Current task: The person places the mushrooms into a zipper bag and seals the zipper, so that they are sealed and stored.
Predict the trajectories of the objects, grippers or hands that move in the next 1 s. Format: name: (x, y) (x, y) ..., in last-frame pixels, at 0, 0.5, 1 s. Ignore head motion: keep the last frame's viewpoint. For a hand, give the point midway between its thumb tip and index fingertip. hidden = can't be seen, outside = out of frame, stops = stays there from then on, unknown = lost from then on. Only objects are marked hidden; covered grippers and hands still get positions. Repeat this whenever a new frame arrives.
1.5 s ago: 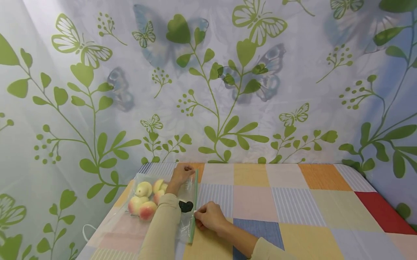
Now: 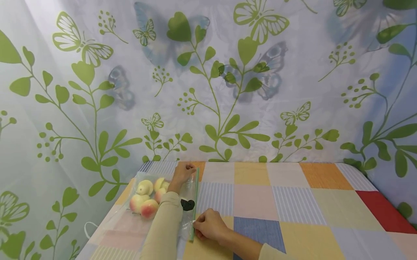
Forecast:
right hand: (196, 230) (196, 235) (196, 241)

